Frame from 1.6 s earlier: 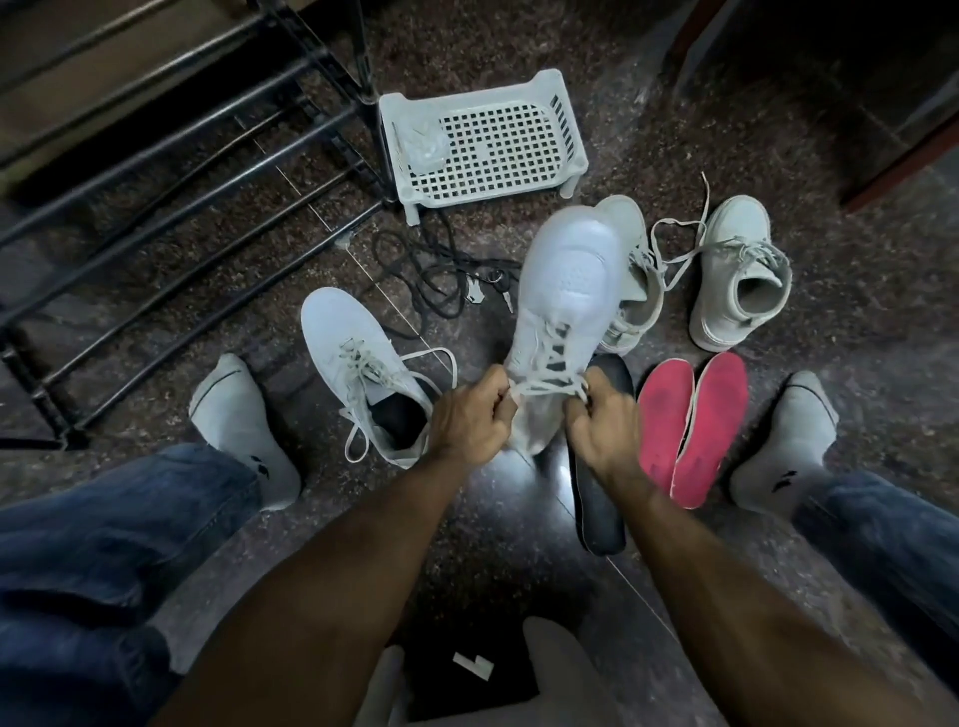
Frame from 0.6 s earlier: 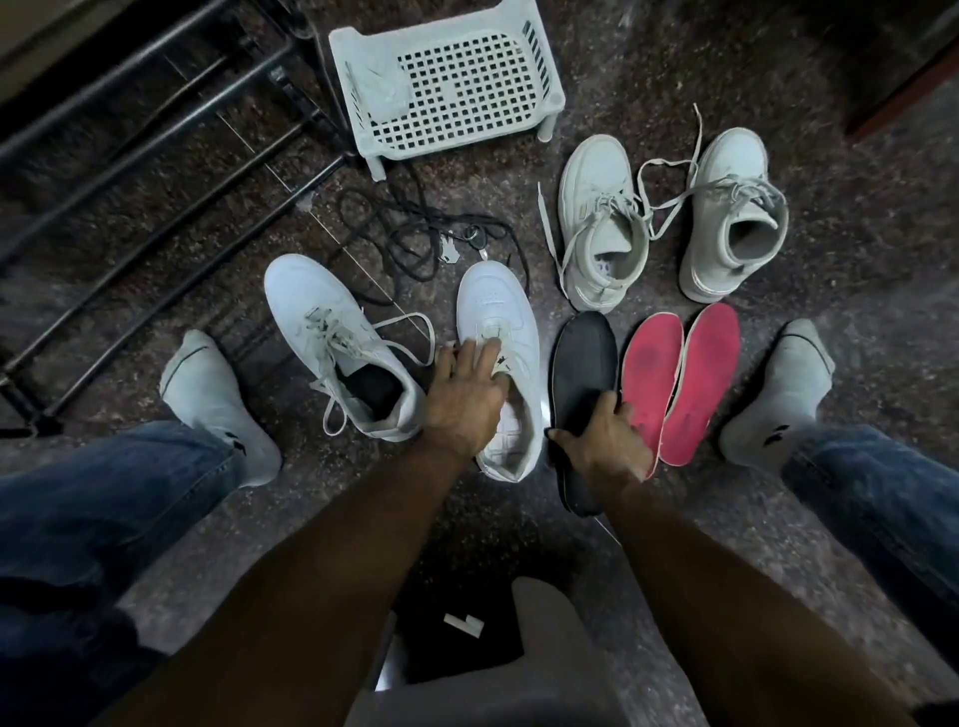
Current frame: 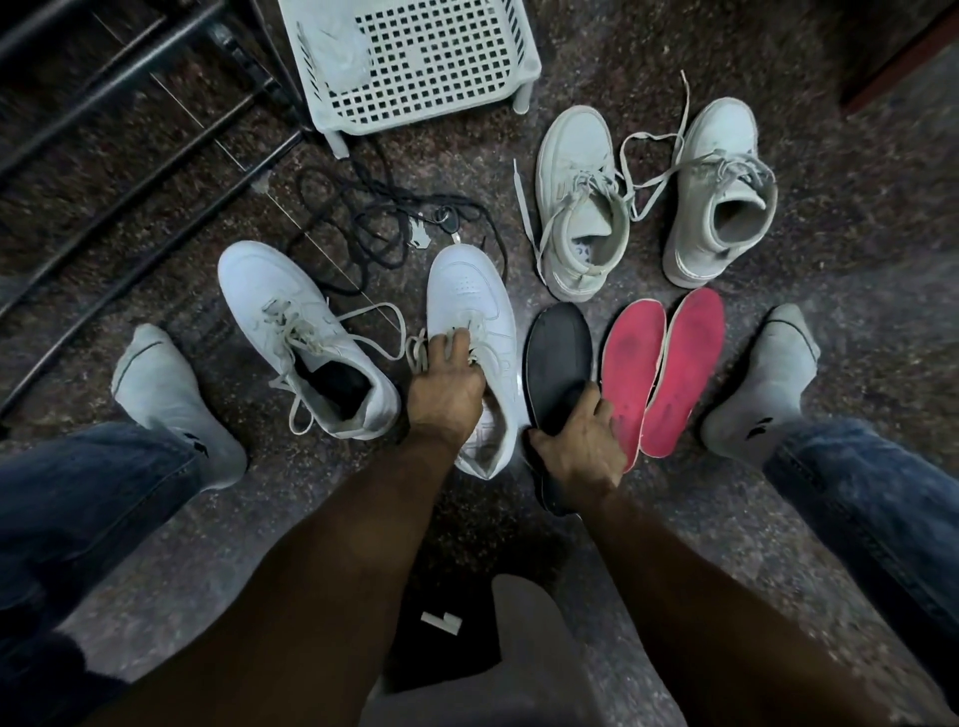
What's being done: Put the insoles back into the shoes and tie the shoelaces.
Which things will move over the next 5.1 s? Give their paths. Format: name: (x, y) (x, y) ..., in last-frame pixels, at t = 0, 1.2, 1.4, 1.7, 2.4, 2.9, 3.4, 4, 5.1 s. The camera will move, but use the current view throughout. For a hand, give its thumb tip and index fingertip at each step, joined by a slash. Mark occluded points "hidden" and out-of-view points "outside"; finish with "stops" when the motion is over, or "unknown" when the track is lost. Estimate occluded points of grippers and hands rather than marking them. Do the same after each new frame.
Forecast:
white low-top sneaker: (475, 355) (482, 360) (480, 357) (478, 358) (476, 355) (477, 355) (477, 359) (478, 361) (465, 396)
black insole: (559, 402) (543, 501) (569, 535) (544, 561) (528, 528) (479, 464) (477, 458) (470, 459) (422, 583)
left hand: (461, 384)/(458, 379) (492, 356)/(479, 354) (488, 356)/(476, 348) (490, 355)/(477, 349) (482, 359)/(475, 350) (486, 362)/(478, 360) (485, 367)/(476, 363) (484, 368)/(481, 368) (433, 424)/(431, 432)
right hand: (528, 430)/(583, 397) (572, 452)/(614, 399) (611, 447)/(626, 397) (576, 457)/(596, 418) (577, 461)/(595, 466) (526, 395)/(535, 397) (536, 404)/(540, 415) (528, 471)/(538, 441) (468, 418)/(480, 399)

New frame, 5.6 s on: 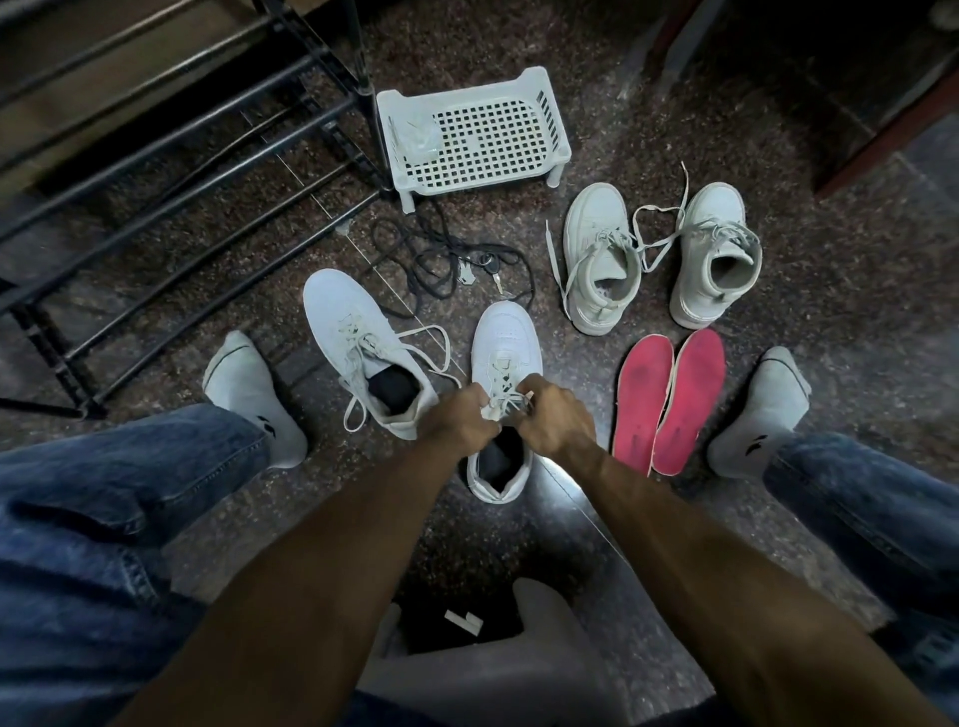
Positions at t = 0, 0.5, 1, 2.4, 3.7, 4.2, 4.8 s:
white low-top sneaker: (503, 399) (508, 403) (517, 408) (482, 349) (468, 342) stops
black insole: (501, 457) (513, 460) (523, 465) (499, 405) hidden hidden hidden
cream high-top sneaker: (599, 258) (599, 258) (599, 258) (599, 258) (581, 340) (562, 367) (565, 365)
left hand: (500, 428)/(488, 410) (492, 425)/(491, 417) (532, 337)/(543, 335) (472, 373)/(457, 376) (559, 355)/(563, 345) (568, 381)/(551, 365) (555, 393)/(561, 375)
right hand: (510, 419)/(518, 394) (535, 419)/(532, 403) (540, 401)/(545, 407) (529, 382)/(523, 385) (575, 413)/(583, 412) (592, 392)/(606, 390) (602, 391)/(609, 399)

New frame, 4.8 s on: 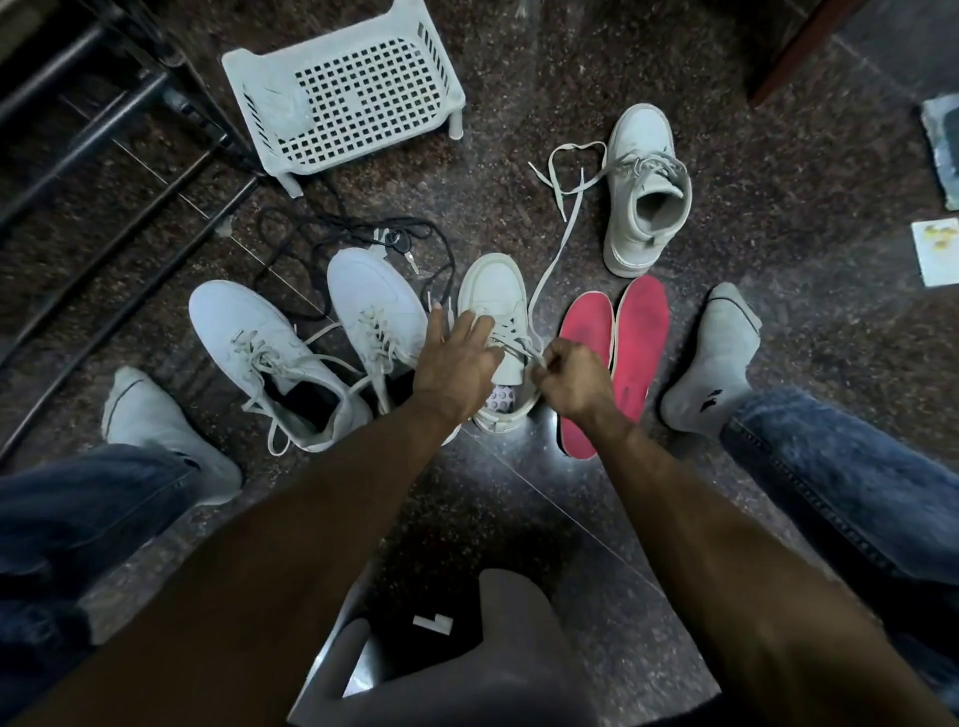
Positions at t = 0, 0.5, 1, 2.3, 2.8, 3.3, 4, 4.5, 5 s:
red insole: (583, 360) (583, 360) (582, 367) (588, 404) (557, 417) (535, 406) (523, 404) (512, 381) (525, 410)
left hand: (484, 380)/(490, 357) (512, 361)/(501, 352) (510, 345)/(497, 347) (497, 350)/(492, 348) (498, 357)/(482, 369) stops
right hand: (535, 368)/(544, 375) (536, 369)/(554, 380) (552, 420)/(599, 408) (629, 464)/(614, 378) (556, 459)/(558, 409) (539, 451)/(554, 428) (512, 441)/(557, 405) (504, 397)/(529, 377) (533, 421)/(553, 444)

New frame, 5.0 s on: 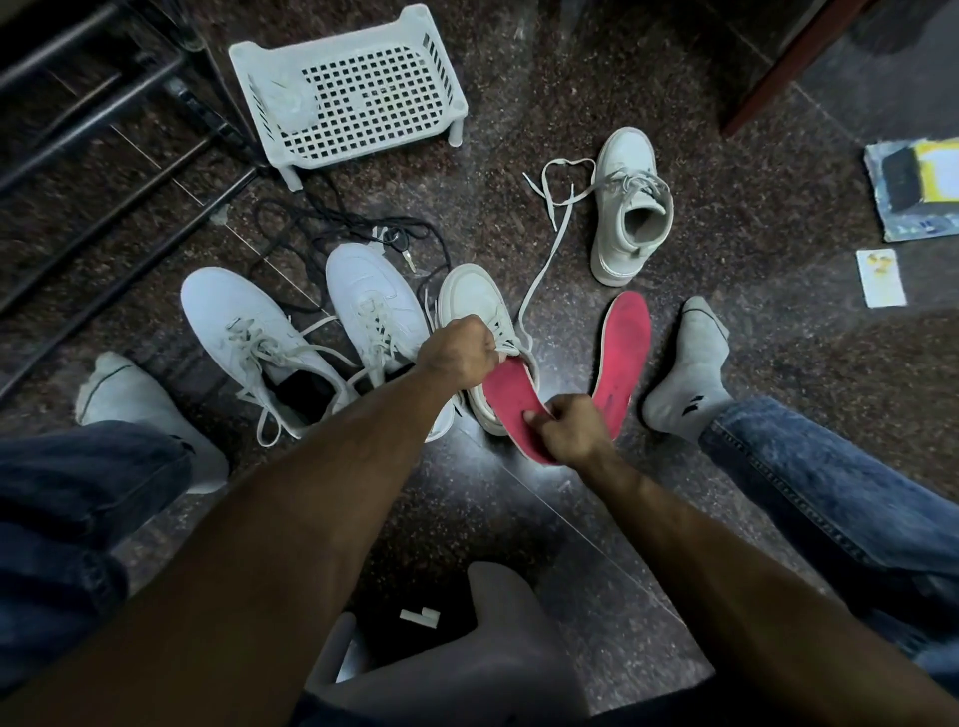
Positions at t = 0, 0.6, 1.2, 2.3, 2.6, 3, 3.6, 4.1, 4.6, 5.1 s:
cream high-top sneaker: (485, 348) (485, 348) (482, 348) (480, 325) (472, 303) (475, 302) (463, 304) stops
cream high-top sneaker: (631, 207) (631, 207) (631, 207) (631, 207) (638, 202) (586, 250) (536, 286) stops
red insole: (518, 405) (508, 389) (501, 387) (497, 362) (488, 340) (491, 341) (485, 361) stops
red insole: (620, 366) (620, 366) (620, 366) (620, 366) (620, 366) (620, 366) (621, 358) (603, 306) (570, 346) (559, 359)
left hand: (492, 356)/(477, 368) (492, 354)/(482, 357) (493, 355)/(480, 366) (487, 323)/(483, 316) (484, 314)/(486, 302) (505, 283)/(511, 281) (537, 301)/(525, 292) (536, 295)/(525, 302) (538, 299)/(535, 297) (540, 300)/(535, 295)
right hand: (527, 415)/(547, 437) (522, 408)/(532, 424) (526, 401)/(522, 374) (550, 367)/(539, 372) (619, 273)/(637, 234) (567, 316)/(565, 318) (577, 369)/(628, 353) (600, 343)/(621, 282) (562, 365)/(586, 337) (553, 367)/(588, 359)

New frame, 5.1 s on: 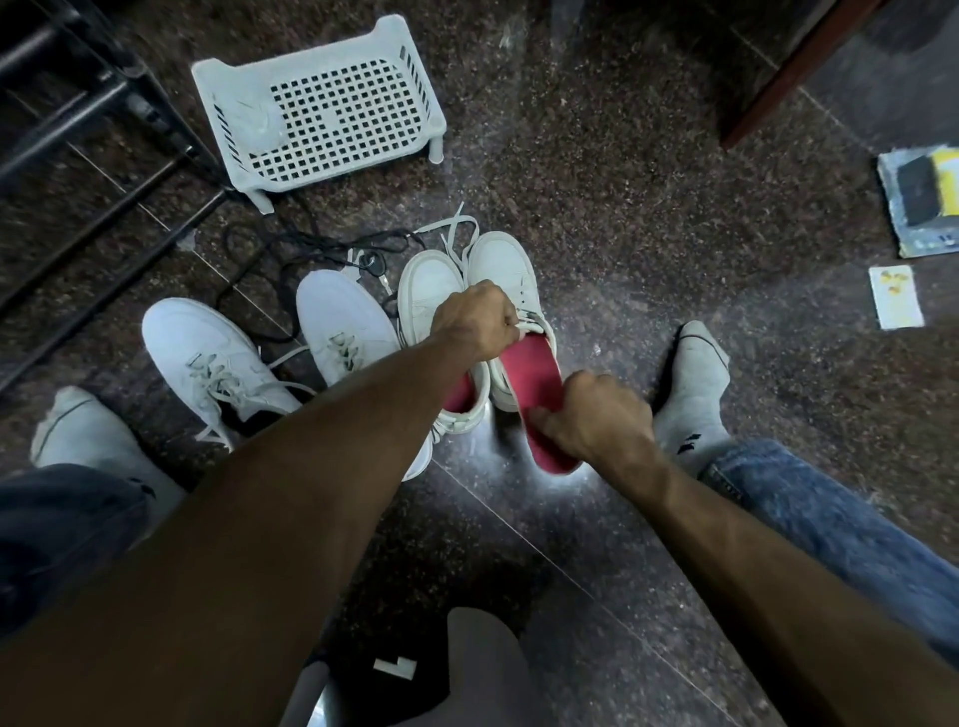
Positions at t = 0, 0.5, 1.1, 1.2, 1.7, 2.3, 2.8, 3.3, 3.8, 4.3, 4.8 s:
cream high-top sneaker: (511, 318) (509, 318) (509, 319) (508, 318) (510, 328) (512, 331) (511, 334) (513, 339) (511, 339) (514, 342) (516, 348)
red insole: (539, 399) (523, 379) (511, 357) (514, 359) (525, 376) (522, 369) (513, 374) (521, 374) (516, 371) (513, 381) (522, 392)
left hand: (521, 331)/(517, 326) (513, 331)/(513, 325) (514, 327)/(513, 325) (514, 329)/(514, 326) (519, 343)/(517, 336) (519, 344)/(515, 340) (516, 342)/(518, 342) (521, 347)/(519, 345) (519, 352)/(516, 350) (518, 357)/(517, 352) (519, 374)/(521, 355)
right hand: (531, 409)/(572, 397) (528, 350)/(543, 359) (513, 351)/(515, 361) (513, 346)/(519, 369) (546, 387)/(538, 369) (505, 386)/(551, 388) (529, 374)/(538, 362) (528, 393)/(546, 375) (508, 373)/(520, 380) (488, 438)/(518, 414) (502, 429)/(523, 423)

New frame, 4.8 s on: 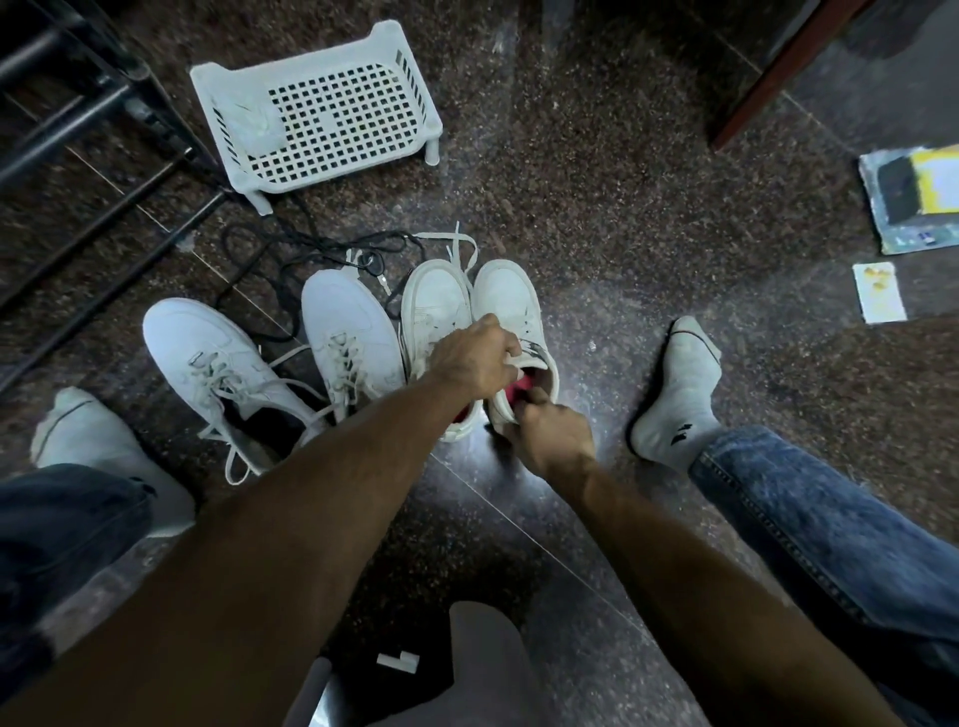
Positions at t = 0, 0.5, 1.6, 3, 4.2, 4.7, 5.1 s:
cream high-top sneaker: (439, 345) (445, 357) (470, 374) (496, 413) (490, 426) (490, 424) (496, 430)
cream high-top sneaker: (514, 343) (607, 320) stops
red insole: (465, 412) (455, 413) (475, 439) (504, 493) (498, 504) (498, 497) (502, 505)
red insole: (520, 387) (607, 356) stops
left hand: (517, 369)/(519, 350) (428, 388)/(412, 342) (450, 396)/(443, 367) (499, 425)/(479, 390) (489, 431)/(487, 424) (483, 420)/(471, 425) (476, 423)/(477, 424)
right hand: (501, 424)/(521, 418) (589, 389)/(602, 367) (497, 411)/(505, 407) (514, 420)/(528, 397) (499, 427)/(512, 426) (499, 417)/(510, 442) (508, 423)/(511, 434)

